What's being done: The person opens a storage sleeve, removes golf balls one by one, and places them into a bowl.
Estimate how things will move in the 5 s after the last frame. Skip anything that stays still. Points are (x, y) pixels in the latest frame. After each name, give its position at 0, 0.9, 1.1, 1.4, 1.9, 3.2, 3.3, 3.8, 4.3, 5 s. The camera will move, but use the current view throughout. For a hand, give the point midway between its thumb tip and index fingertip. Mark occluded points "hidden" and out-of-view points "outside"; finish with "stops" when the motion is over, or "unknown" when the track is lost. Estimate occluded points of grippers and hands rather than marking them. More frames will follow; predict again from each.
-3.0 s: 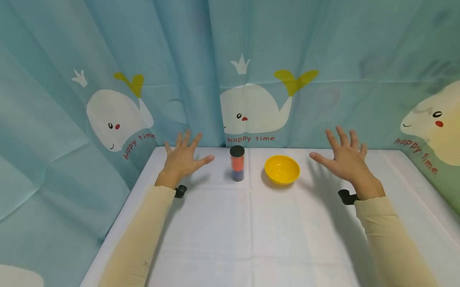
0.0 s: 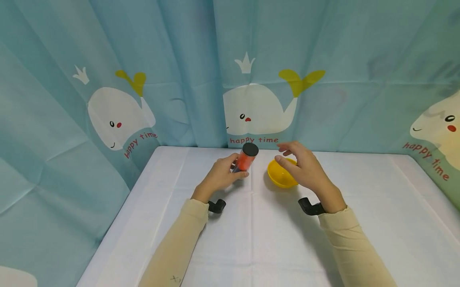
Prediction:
clear plastic storage tube: (244, 161) (252, 165) (253, 164) (253, 164) (255, 161) (252, 162) stops
black round cap: (250, 149) (267, 156) (268, 156) (270, 156) (274, 153) (275, 155) stops
orange golf ball: (247, 158) (259, 162) (259, 162) (261, 161) (265, 157) (265, 159) stops
orange golf ball: (242, 164) (249, 167) (250, 166) (250, 166) (253, 163) (252, 163) (251, 164) stops
right hand: (277, 152) (268, 159) (267, 158) (268, 158) (272, 153) (273, 155) stops

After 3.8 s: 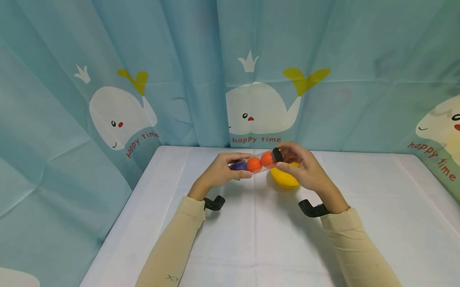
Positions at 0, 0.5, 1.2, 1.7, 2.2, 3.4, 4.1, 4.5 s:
clear plastic storage tube: (254, 163) (255, 163) (253, 164) (253, 164) (250, 162) (237, 151) stops
black round cap: (277, 155) (277, 156) (276, 157) (278, 153) (278, 152) (265, 161) (253, 172) (252, 178)
orange golf ball: (267, 160) (267, 160) (266, 161) (267, 161) (265, 159) (250, 148) stops
orange golf ball: (254, 165) (254, 166) (253, 167) (252, 165) (250, 163) (236, 152) stops
blue golf ball: (241, 167) (241, 167) (240, 168) (240, 166) (236, 164) (223, 154) stops
left hand: (254, 167) (254, 169) (253, 170) (253, 168) (250, 165) (234, 154) (232, 150) (233, 150)
right hand: (276, 157) (275, 157) (274, 158) (276, 154) (276, 153) (263, 163) (251, 175) (250, 180)

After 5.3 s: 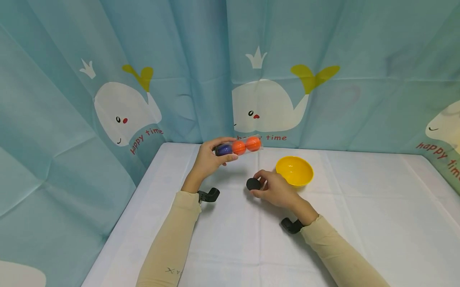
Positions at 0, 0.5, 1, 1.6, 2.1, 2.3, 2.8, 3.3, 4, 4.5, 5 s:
clear plastic storage tube: (239, 147) (240, 147) (240, 147) (241, 148) (241, 148) (242, 149) (245, 152) (250, 156) (253, 159) stops
orange golf ball: (253, 144) (253, 145) (254, 145) (254, 146) (255, 146) (256, 147) (260, 151) (264, 157) (268, 161) stops
orange golf ball: (239, 147) (239, 148) (239, 149) (240, 149) (240, 150) (241, 150) (245, 153) (249, 156) (252, 159) stops
blue golf ball: (226, 149) (226, 150) (226, 150) (227, 151) (227, 151) (228, 151) (231, 152) (235, 156) stops
left hand: (236, 148) (237, 149) (237, 149) (238, 150) (239, 150) (239, 150) (243, 153) (248, 158) (249, 161) stops
right hand: (252, 188) (253, 191) (254, 192) (254, 192) (258, 178) (262, 172) (272, 164) stops

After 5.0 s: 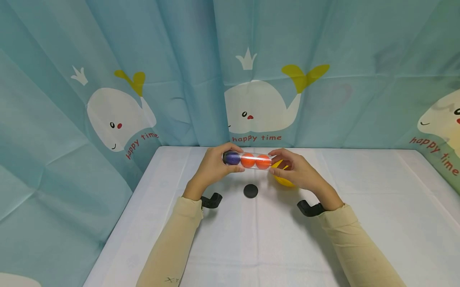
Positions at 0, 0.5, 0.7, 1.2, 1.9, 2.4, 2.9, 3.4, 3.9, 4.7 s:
orange golf ball: (263, 162) (268, 161) (269, 161) (268, 161) (269, 161) (270, 161) (271, 161) (274, 160) (275, 160) (278, 157)
orange golf ball: (247, 160) (253, 160) (253, 160) (252, 160) (254, 160) (254, 160) (255, 160) (257, 159) (254, 157) (244, 157)

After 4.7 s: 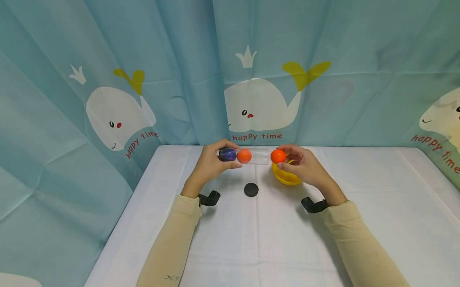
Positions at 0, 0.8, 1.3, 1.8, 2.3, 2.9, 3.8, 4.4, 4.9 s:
orange golf ball: (278, 156) (289, 152) (294, 150) (296, 154) (294, 157) (291, 163) (289, 165) (283, 175) (283, 175)
right hand: (277, 158) (287, 153) (293, 151) (295, 154) (294, 158) (291, 164) (291, 165) (294, 160) (285, 157)

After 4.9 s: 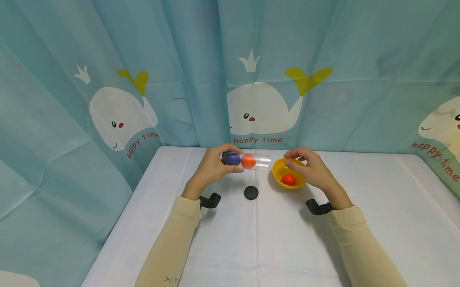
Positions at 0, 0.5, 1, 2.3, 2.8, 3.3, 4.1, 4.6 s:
orange golf ball: (248, 161) (261, 162) (271, 164) (275, 164) (278, 163) (282, 160) (283, 158) (289, 157)
blue golf ball: (233, 159) (245, 160) stops
right hand: (286, 160) (272, 165) (272, 165) (273, 167) (277, 167) (281, 162) (282, 159) (286, 158)

